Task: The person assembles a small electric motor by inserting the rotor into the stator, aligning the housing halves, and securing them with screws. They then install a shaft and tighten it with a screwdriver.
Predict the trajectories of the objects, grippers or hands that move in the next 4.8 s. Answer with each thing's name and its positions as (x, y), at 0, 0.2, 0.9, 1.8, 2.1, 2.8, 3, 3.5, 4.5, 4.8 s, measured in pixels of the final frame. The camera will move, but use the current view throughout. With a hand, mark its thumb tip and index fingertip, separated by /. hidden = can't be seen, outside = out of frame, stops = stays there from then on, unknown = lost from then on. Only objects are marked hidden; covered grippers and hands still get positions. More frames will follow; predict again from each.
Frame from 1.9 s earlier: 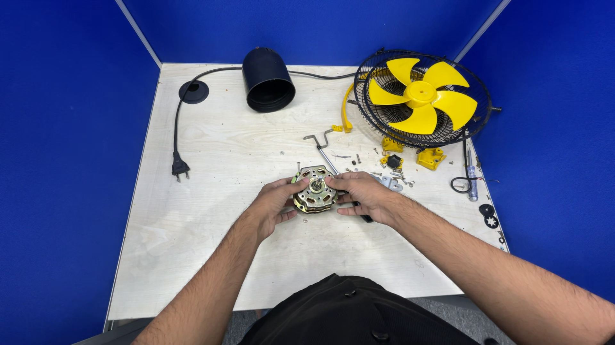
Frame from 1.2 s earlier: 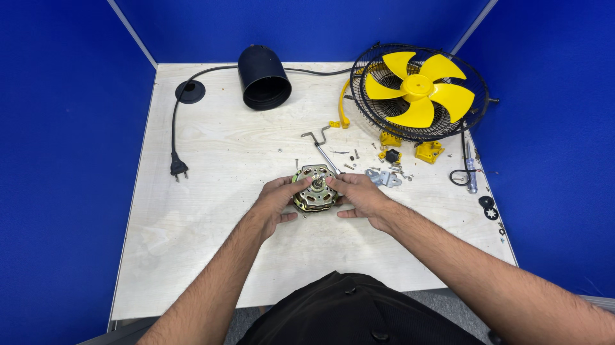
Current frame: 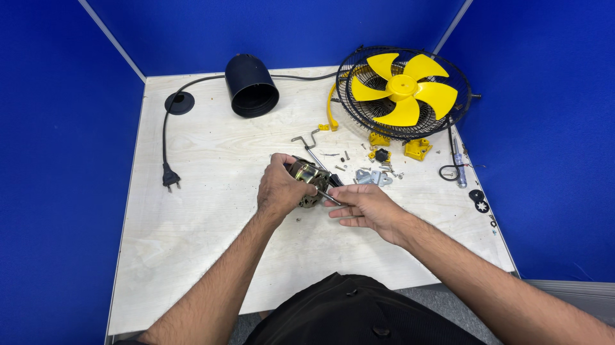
right hand: (337, 193)/(329, 198) (332, 201)/(325, 201) (332, 209)/(336, 211) (330, 213)/(336, 219) (333, 212)/(342, 223) (334, 218)/(345, 214) (332, 212)/(343, 215) (330, 210)/(334, 220) (331, 213)/(346, 219) (328, 204)/(331, 221)

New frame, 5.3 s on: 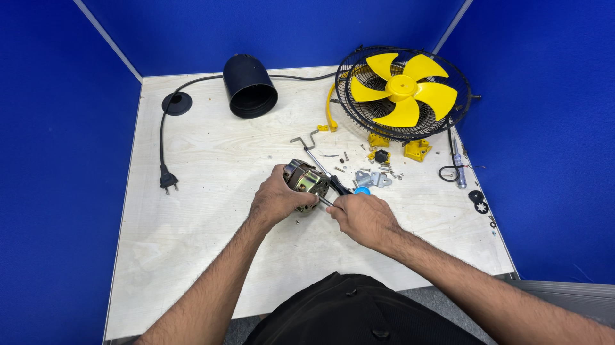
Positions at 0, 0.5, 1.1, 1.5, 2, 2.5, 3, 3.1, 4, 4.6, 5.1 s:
metal electric fan motor: (305, 183) (298, 178) (302, 182) (305, 186) (304, 186) (303, 185) (298, 164) (296, 158) (318, 147) (319, 154) (315, 156)
left hand: (313, 204)/(290, 176) (311, 182)/(290, 166) (299, 173)/(295, 180) (296, 180)/(293, 183) (305, 185)/(292, 176) (317, 177)/(296, 179) (279, 145)/(294, 166) (276, 137)/(296, 162) (279, 129)/(301, 155) (292, 141)/(305, 150) (296, 148)/(307, 152)
right hand: (330, 212)/(343, 222) (336, 186)/(329, 204) (325, 181)/(326, 184) (319, 182)/(322, 194) (317, 187)/(320, 198) (319, 190)/(321, 199) (328, 175)/(320, 180) (338, 165)/(321, 169) (342, 131)/(326, 137) (341, 138)/(322, 147) (336, 140)/(319, 156)

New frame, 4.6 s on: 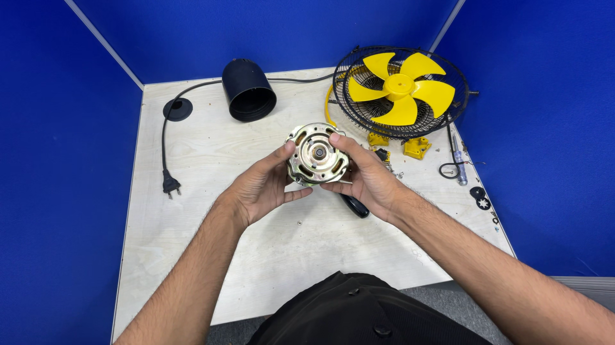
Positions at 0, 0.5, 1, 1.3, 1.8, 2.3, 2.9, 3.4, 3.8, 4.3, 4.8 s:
metal electric fan motor: (317, 155) (313, 157) (314, 157) (311, 159) (310, 159) (310, 158) (314, 158) (314, 152) (290, 153) (286, 158) (290, 158)
left hand: (289, 143)/(304, 152) (294, 150)/(306, 154) (302, 161)/(309, 150) (303, 161)/(308, 146) (309, 165)/(306, 146) (310, 159)/(304, 146) (321, 169)/(301, 142) (340, 170)/(290, 130) (273, 145)/(298, 146) (252, 143)/(310, 155) (251, 141)/(317, 158)
right hand: (338, 138)/(320, 149) (333, 141)/(318, 158) (334, 142)/(319, 158) (331, 142)/(317, 158) (329, 144)/(317, 159) (328, 145)/(318, 159) (324, 147)/(328, 156) (321, 145)/(333, 146) (340, 119)/(335, 114) (326, 131)/(321, 121) (318, 128)/(323, 124)

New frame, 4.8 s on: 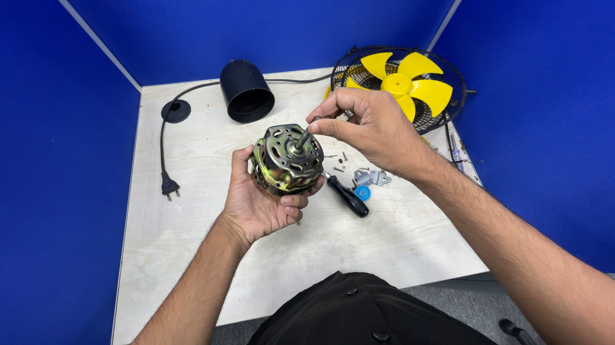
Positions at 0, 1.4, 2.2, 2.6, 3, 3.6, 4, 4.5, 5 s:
metal electric fan motor: (287, 160) (287, 143) (328, 143) (327, 150) (325, 149) (323, 146) (330, 144) (323, 145) (316, 145)
left hand: (249, 143)/(315, 159) (272, 124)/(296, 145) (301, 145)/(299, 156) (304, 158)/(295, 162) (301, 159)/(294, 161) (295, 153)/(294, 164) (282, 143)/(288, 163) (279, 106)/(301, 151) (291, 134)/(300, 144)
right hand: (314, 129)/(319, 125) (324, 140)/(332, 116) (342, 152)/(333, 145) (344, 162)/(332, 151) (342, 162)/(330, 147) (341, 150)/(331, 156) (342, 154)/(339, 148) (340, 178)/(335, 116) (340, 169)/(332, 142)

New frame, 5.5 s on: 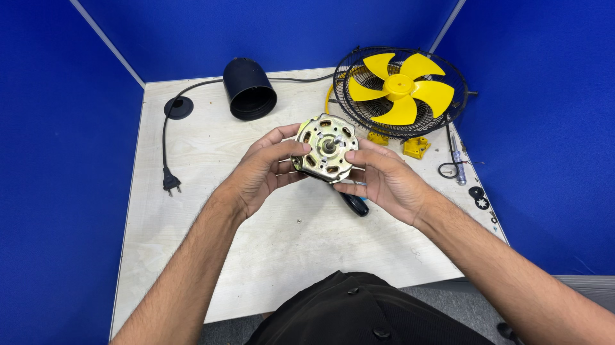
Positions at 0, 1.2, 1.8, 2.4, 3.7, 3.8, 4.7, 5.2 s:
metal electric fan motor: (325, 149) (322, 150) (320, 154) (318, 160) (328, 165) (327, 164) (311, 144) (308, 144)
left hand: (308, 149)/(307, 132) (296, 128)/(308, 140) (291, 128)/(301, 148) (295, 135)/(307, 151) (306, 138)/(309, 157) (317, 143)/(313, 156) (283, 125)/(328, 145) (270, 125)/(336, 147)
right hand: (348, 154)/(332, 144) (350, 146)/(332, 155) (351, 145)/(336, 165) (339, 162)/(332, 165) (353, 157)/(340, 167) (348, 157)/(339, 167) (343, 133)/(335, 115) (340, 118)/(326, 111)

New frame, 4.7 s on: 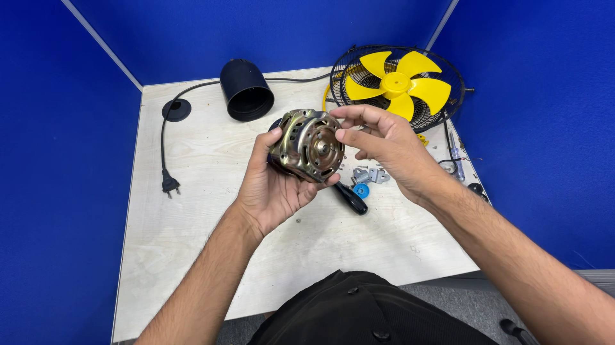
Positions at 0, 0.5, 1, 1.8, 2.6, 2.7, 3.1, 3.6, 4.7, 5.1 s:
metal electric fan motor: (307, 146) (303, 146) (308, 153) (314, 191) (317, 193) (316, 191) (312, 196) (308, 196) (298, 194) (304, 196)
left hand: (278, 127)/(324, 146) (265, 127)/(332, 147) (287, 136)/(321, 157) (325, 214)/(300, 167) (324, 223)/(306, 168) (331, 218)/(300, 169) (308, 195)/(299, 196) (297, 194)/(291, 203) (288, 198)/(281, 203) (286, 189)/(284, 199)
right hand: (338, 134)/(330, 115) (334, 119)/(321, 112) (345, 139)/(332, 132) (328, 181)/(320, 191) (331, 195)/(328, 195) (332, 197)/(332, 196) (339, 201)/(333, 206) (381, 208)/(377, 206) (350, 183)/(354, 184) (347, 194)/(354, 193)

